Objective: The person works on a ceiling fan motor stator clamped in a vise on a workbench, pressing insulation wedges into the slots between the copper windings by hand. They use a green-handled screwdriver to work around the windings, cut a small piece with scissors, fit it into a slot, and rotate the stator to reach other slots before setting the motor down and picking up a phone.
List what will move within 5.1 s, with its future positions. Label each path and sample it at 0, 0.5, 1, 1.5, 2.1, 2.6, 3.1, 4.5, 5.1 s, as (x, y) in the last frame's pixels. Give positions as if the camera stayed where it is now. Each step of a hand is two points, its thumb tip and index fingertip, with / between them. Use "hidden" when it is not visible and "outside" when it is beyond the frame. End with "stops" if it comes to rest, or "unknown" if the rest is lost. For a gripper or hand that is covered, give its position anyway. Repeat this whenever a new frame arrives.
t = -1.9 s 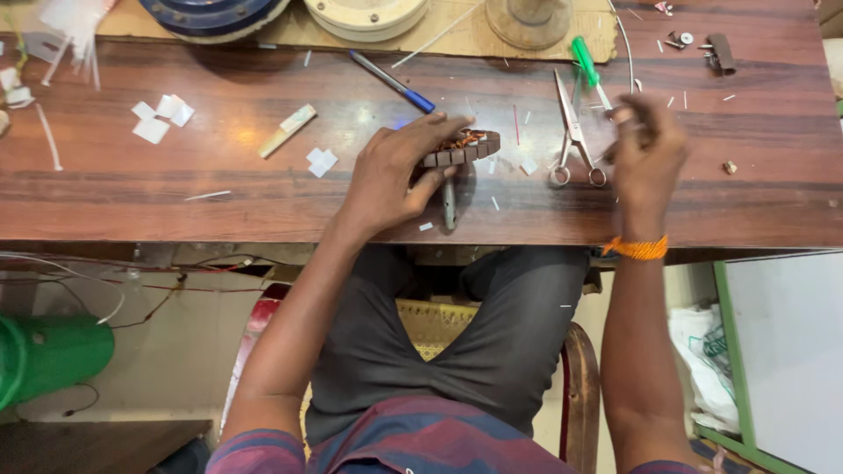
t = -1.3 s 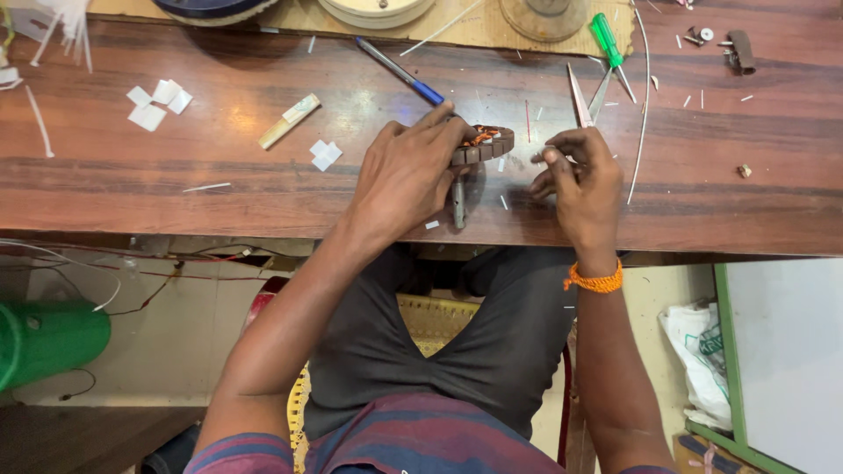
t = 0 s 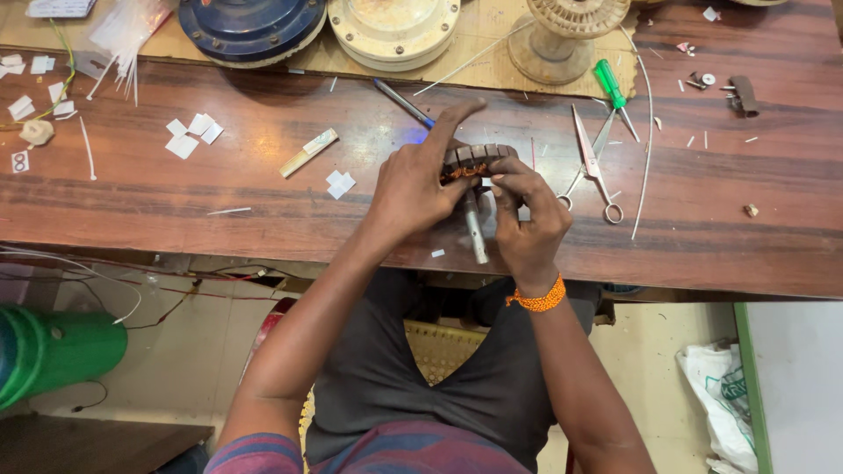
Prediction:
fan stator with copper windings and shaft: (474, 163) (463, 145) (466, 157) (461, 165) (463, 172) (481, 158) (477, 164) (467, 227) (471, 224)
small folded white insulation wedge: hidden (482, 174) (488, 154) (470, 168) (476, 181) (485, 165) (476, 173) hidden hidden
left hand: (468, 183)/(474, 100) (459, 162)/(475, 115) (463, 169)/(469, 137) (454, 178)/(461, 148) (467, 190)/(482, 149) (476, 178)/(480, 150) (468, 188)/(476, 161) (467, 247)/(461, 196) (470, 249)/(459, 212)
right hand: (495, 179)/(502, 179) (479, 172)/(490, 171) (499, 157)/(506, 155) (481, 173)/(485, 164) (486, 183)/(491, 173) (501, 174)/(496, 166) (488, 181)/(484, 174) (482, 248)/(487, 202) (478, 248)/(491, 204)

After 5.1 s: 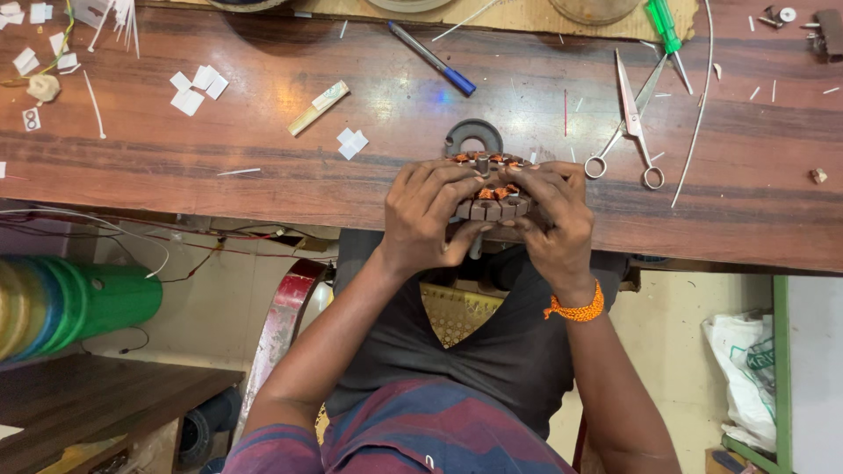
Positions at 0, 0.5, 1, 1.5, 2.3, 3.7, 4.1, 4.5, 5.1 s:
fan stator with copper windings and shaft: (490, 192) (487, 187) (485, 189) (484, 193) (500, 197) (499, 159) (499, 148) stops
green-handled screwdriver: (665, 28) (665, 28) (665, 28) (665, 28) (665, 28) (665, 28) (707, 17) (794, 90) (715, 188)
left hand: (488, 219)/(476, 179) (471, 215)/(472, 176) (471, 216)/(470, 182) (470, 219)/(472, 185) (487, 218)/(492, 188) (491, 187)/(506, 142) (494, 178)/(498, 121) (493, 173)/(506, 122) (490, 183)/(496, 130)
right hand: (497, 218)/(513, 169) (515, 208)/(505, 179) (515, 209)/(507, 174) (510, 206)/(505, 184) (518, 226)/(522, 179) (691, 12)/outside (711, 25)/outside (771, 77)/(779, 74) (719, 183)/(720, 174)

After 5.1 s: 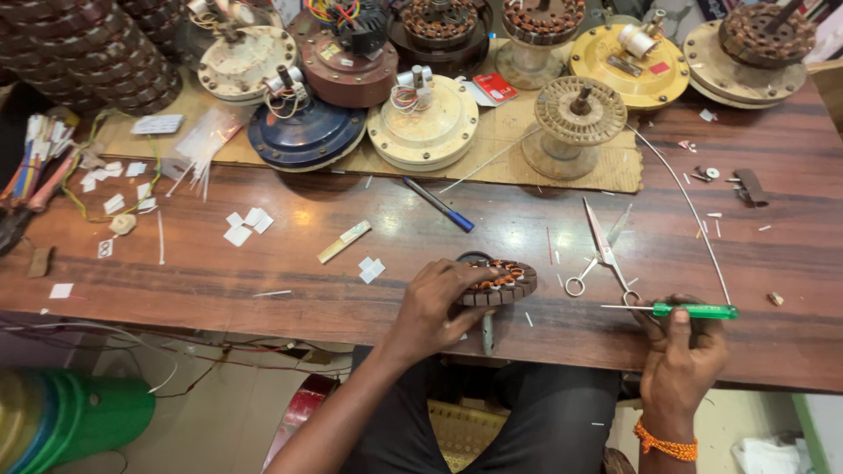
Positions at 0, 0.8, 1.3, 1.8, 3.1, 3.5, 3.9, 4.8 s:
fan stator with copper windings and shaft: (494, 282) (499, 291) (496, 297) (493, 300) (510, 295) (504, 299) stops
green-handled screwdriver: (685, 311) (692, 323) (685, 324) (683, 326) (679, 325) (714, 331) (742, 337) (720, 338)
left hand: (490, 312)/(492, 272) (493, 313)/(489, 286) (495, 318)/(491, 296) (492, 321)/(488, 300) (502, 315)/(500, 294) (498, 320)/(494, 296) stops
right hand: (679, 310)/(678, 303) (684, 322)/(682, 319) (676, 325)/(674, 318) (676, 326)/(677, 319) (667, 327)/(666, 314) (721, 333)/(700, 321) (766, 347)/(728, 318) (749, 347)/(702, 332)

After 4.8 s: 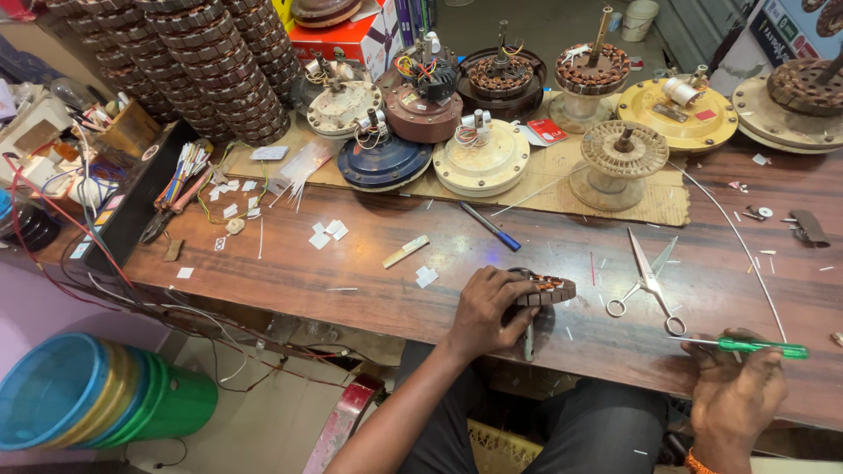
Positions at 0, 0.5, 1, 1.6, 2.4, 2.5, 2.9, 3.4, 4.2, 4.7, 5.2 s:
fan stator with copper windings and shaft: (539, 291) (541, 292) (540, 291) (540, 292) (533, 295) (531, 297) (526, 303) (512, 319) (525, 295) (540, 275) (539, 269)
green-handled screwdriver: (751, 348) (754, 348) (755, 348) (740, 344) (738, 346) (736, 348) (730, 365) (713, 382) (694, 335) (682, 294) (636, 273)
left hand: (530, 310)/(529, 286) (534, 311)/(531, 286) (534, 309)/(531, 285) (533, 309)/(530, 286) (528, 313)/(524, 290) (528, 313)/(524, 290) (522, 319)/(520, 297) (513, 333)/(510, 307) (521, 309)/(521, 285) (537, 299)/(539, 268) (530, 299)/(534, 264)
right hand: (778, 355)/(734, 343) (780, 357)/(733, 343) (790, 356)/(736, 341) (766, 346)/(721, 331) (765, 345)/(723, 331) (766, 343)/(717, 334) (764, 358)/(720, 339) (751, 366)/(701, 349) (683, 317)/(678, 316) (660, 294)/(669, 292) (611, 280)/(668, 235)

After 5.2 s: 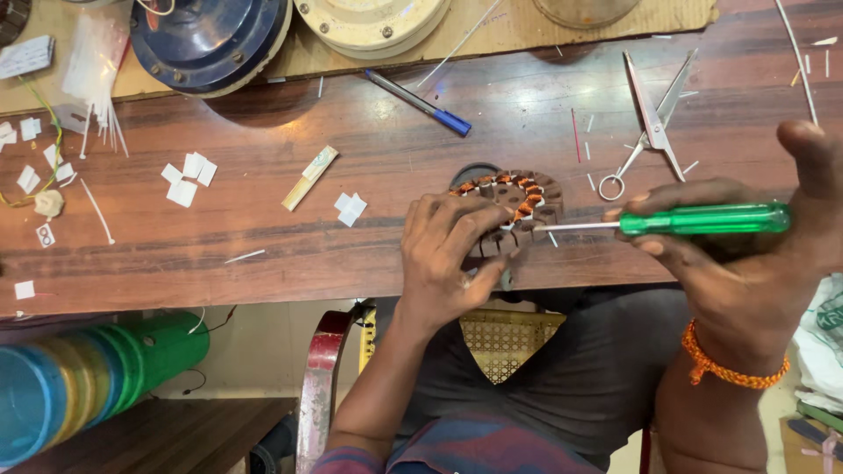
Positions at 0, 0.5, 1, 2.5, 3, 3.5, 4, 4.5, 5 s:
fan stator with copper windings and shaft: (510, 212) (507, 207) (503, 212) (503, 274) (496, 275) (498, 280) (506, 267) (492, 251) (527, 244)
green-handled screwdriver: (688, 221) (639, 234) (623, 233) (644, 278) (731, 203) (740, 201) (731, 196) (741, 173) (723, 187)
left hand: (502, 261)/(500, 211) (498, 255)/(502, 203) (499, 256)/(515, 206) (503, 297)/(515, 254) (484, 298)/(502, 262) (485, 296)/(496, 269) (475, 283)/(503, 248) (480, 259)/(469, 206) (512, 255)/(551, 208)
right hand: (635, 226)/(769, 143) (601, 240)/(685, 179) (579, 245)/(631, 184) (596, 287)/(594, 258) (699, 200)/(699, 183) (702, 201)/(709, 184) (697, 199)/(697, 186) (711, 174)/(707, 168) (689, 187)/(690, 174)

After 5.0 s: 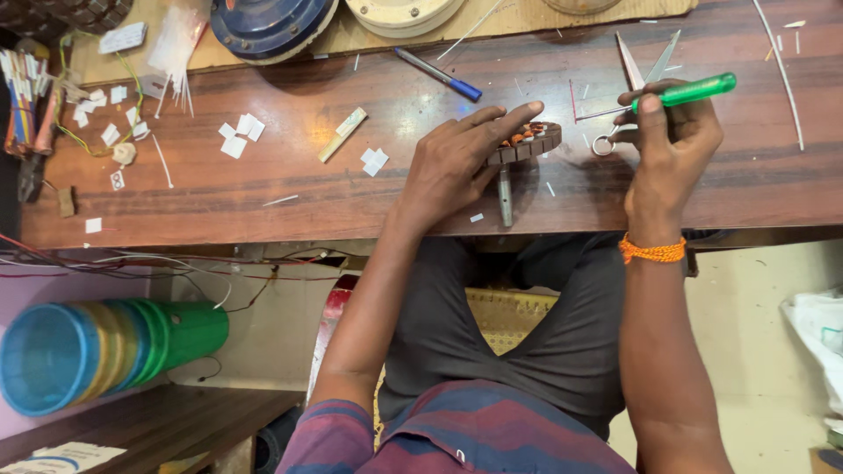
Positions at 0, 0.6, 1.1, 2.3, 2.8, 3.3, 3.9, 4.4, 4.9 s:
fan stator with copper windings and shaft: (516, 144) (511, 145) (510, 146) (510, 146) (509, 145) (506, 148) (499, 145) stops
green-handled screwdriver: (676, 96) (614, 197) (600, 188) (562, 213) (532, 186) (622, 188) (651, 31) stops
steel scissors: (639, 90) (639, 90) (639, 90) (639, 90) (639, 90) (639, 90) (639, 90) (634, 100) (676, 121)
white insulation paper square: (373, 167) (373, 167) (373, 167) (373, 167) (373, 167) (373, 167) (373, 167) (373, 173) (366, 236)
left hand: (506, 164)/(532, 100) (489, 182)/(500, 139) (490, 171)/(506, 128) (485, 164)/(508, 133) (487, 166)/(504, 134) (485, 180)/(495, 137) (377, 180)/(358, 134) (381, 224)/(352, 184) (353, 247)/(351, 240)
right hand: (647, 94)/(651, 90) (577, 192)/(593, 181) (560, 183)/(574, 172) (530, 201)/(542, 187) (507, 188)/(508, 165) (574, 166)/(569, 161) (638, 136)/(644, 136) (614, 158)/(661, 114) (684, 178)/(715, 134)

